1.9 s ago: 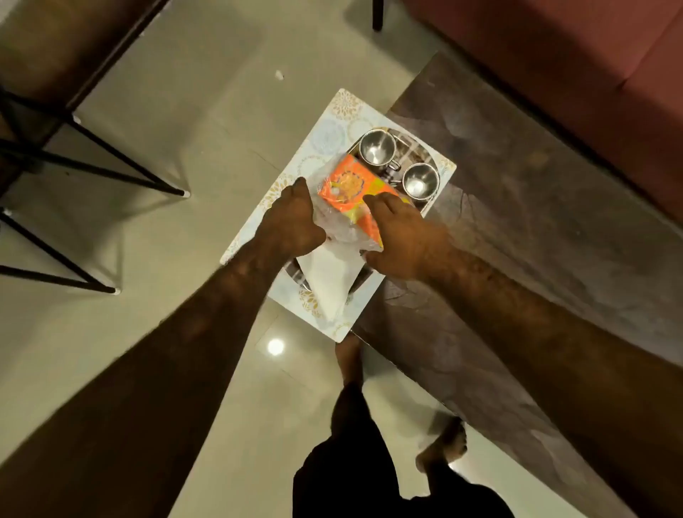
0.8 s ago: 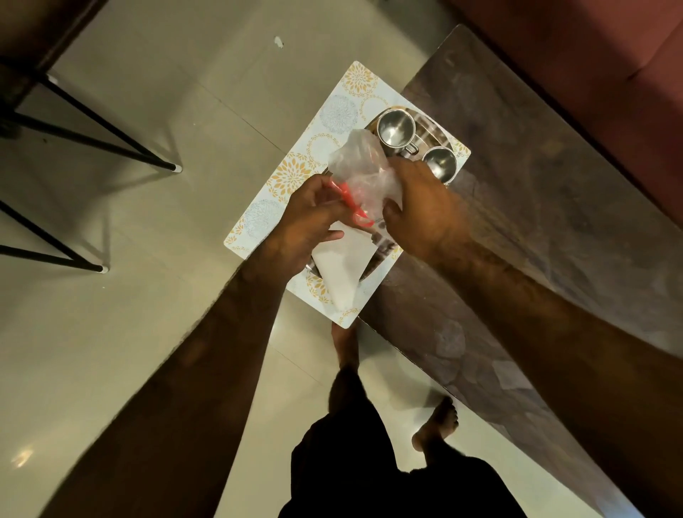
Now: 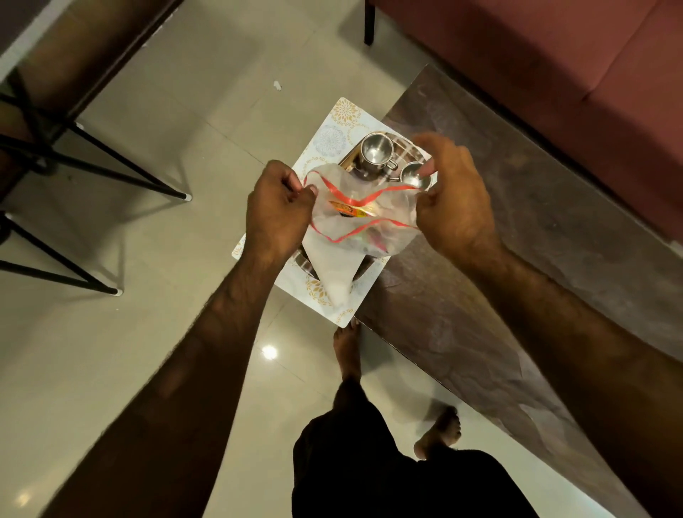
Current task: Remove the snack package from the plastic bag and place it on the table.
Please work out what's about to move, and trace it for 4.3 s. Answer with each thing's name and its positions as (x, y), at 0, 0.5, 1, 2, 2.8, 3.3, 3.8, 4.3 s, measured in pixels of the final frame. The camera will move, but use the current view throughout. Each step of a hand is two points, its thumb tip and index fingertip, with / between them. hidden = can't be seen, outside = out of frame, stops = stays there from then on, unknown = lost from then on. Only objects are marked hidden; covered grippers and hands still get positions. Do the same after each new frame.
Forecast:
clear plastic bag with red rim: (361, 210) (369, 202) (387, 198) (377, 221) (376, 223) (380, 203) (383, 219) (377, 216)
orange Kurkure snack packet: (348, 209) (374, 209) (380, 200) (367, 210) (373, 221) (440, 256) (541, 253) (486, 245)
pink Tedhe Medhe snack packet: hidden hidden (384, 220) hidden hidden (369, 218) (386, 221) (390, 214)
left hand: (304, 193)/(296, 190) (300, 208)/(312, 171) (343, 215)/(347, 154) (348, 232)/(341, 167) (346, 243)/(341, 178) (358, 242)/(355, 178) (338, 234)/(343, 172) (331, 217)/(335, 154)
right hand: (426, 199)/(418, 148) (438, 204)/(418, 168) (425, 216)/(424, 158) (363, 206)/(358, 216) (393, 235)/(383, 222) (450, 279)/(438, 249) (534, 275)/(535, 247) (488, 262)/(487, 243)

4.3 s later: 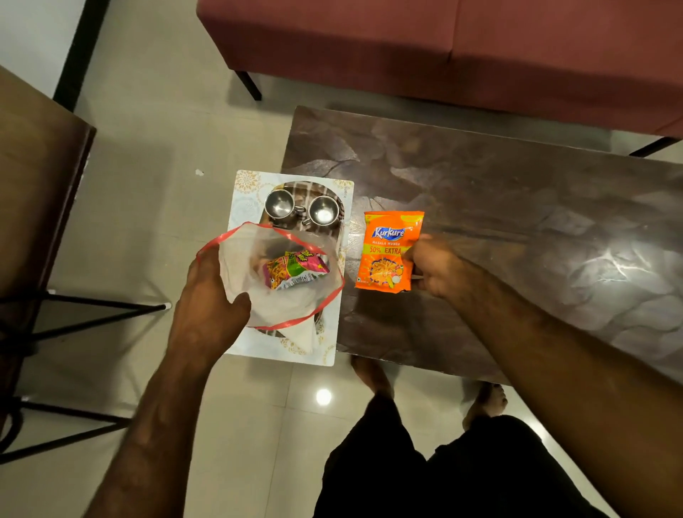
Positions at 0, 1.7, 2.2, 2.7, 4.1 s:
clear plastic bag with red rim: (283, 276) (281, 301) (301, 304) (318, 307) (264, 305)
orange Kurkure snack packet: (388, 251) (372, 241) stops
pink Tedhe Medhe snack packet: (293, 268) (277, 285) (306, 290) (326, 294) (366, 295)
left hand: (243, 297)/(219, 247) (289, 326)/(249, 273) unknown
right hand: (407, 258)/(396, 244) (299, 291)/(301, 290) unknown

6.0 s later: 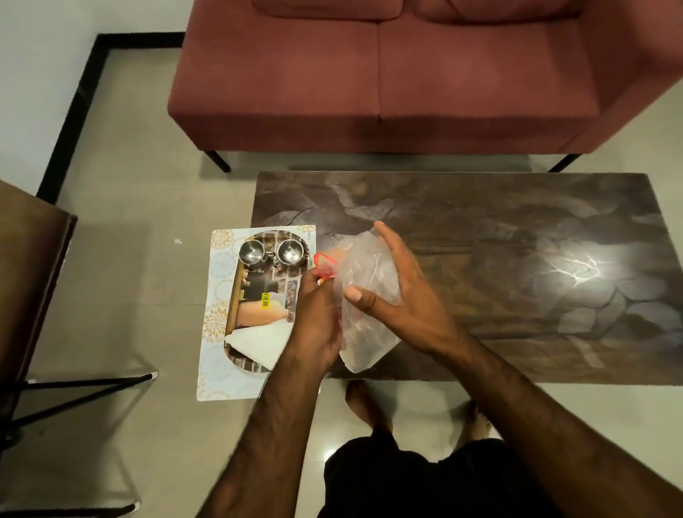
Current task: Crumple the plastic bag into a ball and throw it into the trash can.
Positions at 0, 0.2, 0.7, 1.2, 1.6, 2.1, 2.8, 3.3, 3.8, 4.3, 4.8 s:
clear plastic bag with red rim: (363, 299) (386, 301) (456, 317) (571, 355) (624, 339) (620, 284) (612, 267) (682, 283) outside (670, 292) (649, 296)
left hand: (341, 266)/(345, 260) (395, 273)/(420, 270) (500, 303)/(472, 278) outside outside outside outside outside outside outside outside
right hand: (342, 290)/(375, 223) (364, 296)/(384, 234) (533, 289)/(530, 280) outside outside outside outside outside outside outside outside

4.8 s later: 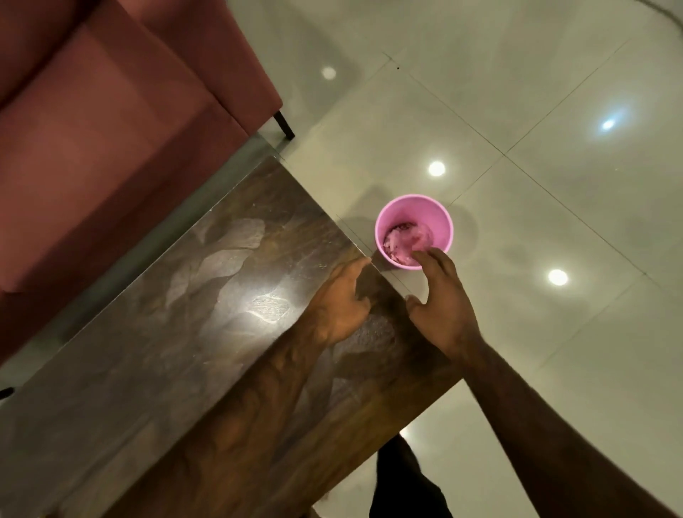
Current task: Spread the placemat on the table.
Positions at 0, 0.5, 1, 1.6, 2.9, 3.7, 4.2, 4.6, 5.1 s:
left hand: (365, 301)/(369, 254) (248, 375)/(244, 326) outside outside outside outside outside outside outside
right hand: (408, 300)/(414, 252) (281, 363)/(273, 314) outside outside outside outside outside outside outside

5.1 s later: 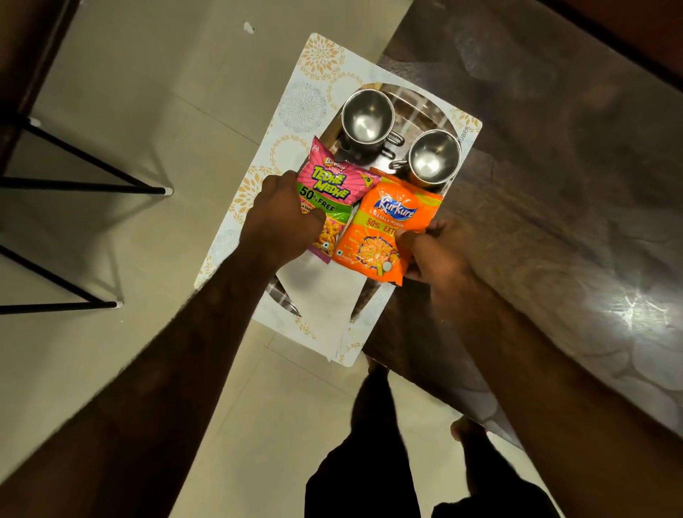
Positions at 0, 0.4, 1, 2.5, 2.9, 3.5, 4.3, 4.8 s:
orange Kurkure snack packet: (386, 230) (391, 226) (393, 223) (439, 244) stops
pink Tedhe Medhe snack packet: (329, 199) (325, 202) (323, 202) (372, 230) stops
white floral placemat: (338, 200) (338, 200) (347, 198) (215, 105) (360, 82) (614, 224) outside outside
steel serving tray: (361, 208) (361, 208) (361, 201) (402, 257) stops
small steel cup: (367, 116) (367, 116) (363, 109) (428, 137) stops
small steel cup: (434, 157) (434, 157) (436, 140) (497, 167) stops
white folded napkin: (322, 296) (322, 296) (324, 286) (383, 314) stops
left hand: (316, 209)/(303, 189) (282, 180)/(282, 171) (264, 204)/(238, 184) (39, 22)/outside unknown
right hand: (392, 228)/(408, 222) (373, 226)/(382, 221) (380, 226)/(381, 218) (503, 241)/(545, 211) outside outside outside outside

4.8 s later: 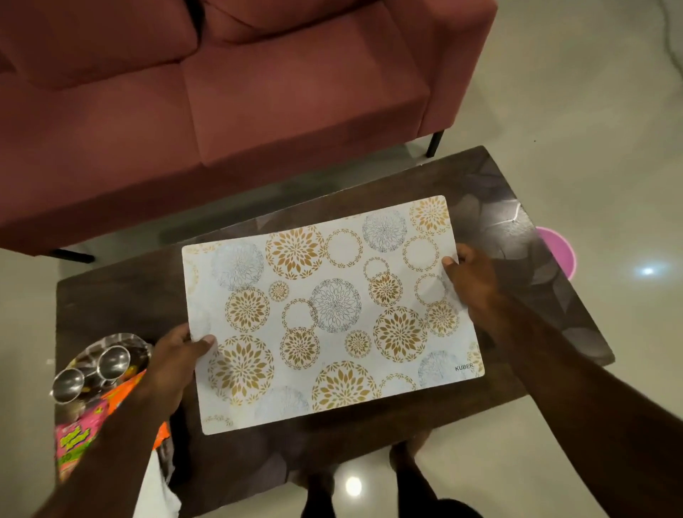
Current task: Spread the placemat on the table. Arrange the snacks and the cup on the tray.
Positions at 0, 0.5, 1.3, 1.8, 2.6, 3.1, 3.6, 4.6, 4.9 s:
orange Kurkure snack packet: (133, 401) (133, 401) (133, 401) (133, 401) (133, 401) (133, 401) (151, 411) (221, 389) (218, 387)
pink Tedhe Medhe snack packet: (79, 443) (79, 443) (79, 443) (79, 443) (79, 443) (79, 443) (101, 448) (170, 424) (153, 425)
white floral placemat: (335, 307) (355, 283) (370, 259) (379, 256) stops
steel serving tray: (112, 417) (112, 417) (112, 417) (112, 417) (112, 417) (122, 428) (136, 427) (206, 400) (189, 403)
small steel cup: (67, 386) (67, 386) (67, 386) (67, 386) (67, 386) (67, 386) (80, 382) (154, 364) (137, 369)
small steel cup: (113, 362) (113, 362) (113, 362) (113, 362) (113, 362) (113, 362) (127, 357) (202, 337) (182, 345)
white folded napkin: (156, 491) (156, 491) (156, 491) (156, 491) (156, 491) (156, 491) (158, 489) (234, 461) (214, 463)
left hand: (213, 338)/(218, 328) (267, 307)/(265, 302) (324, 321)/(309, 280) (308, 318)/(292, 284) (116, 435)/(106, 413) (57, 479)/(75, 456) (85, 469)/(94, 458) (115, 434)/(110, 433) (163, 419)/(147, 417)
right hand: (445, 254)/(440, 250) (433, 231)/(429, 231) (400, 267)/(418, 235) (402, 272)/(417, 242) (191, 396)/(194, 366) (166, 411)/(161, 399) (169, 407)/(159, 402) (230, 387)/(227, 377) (232, 389)/(226, 377)

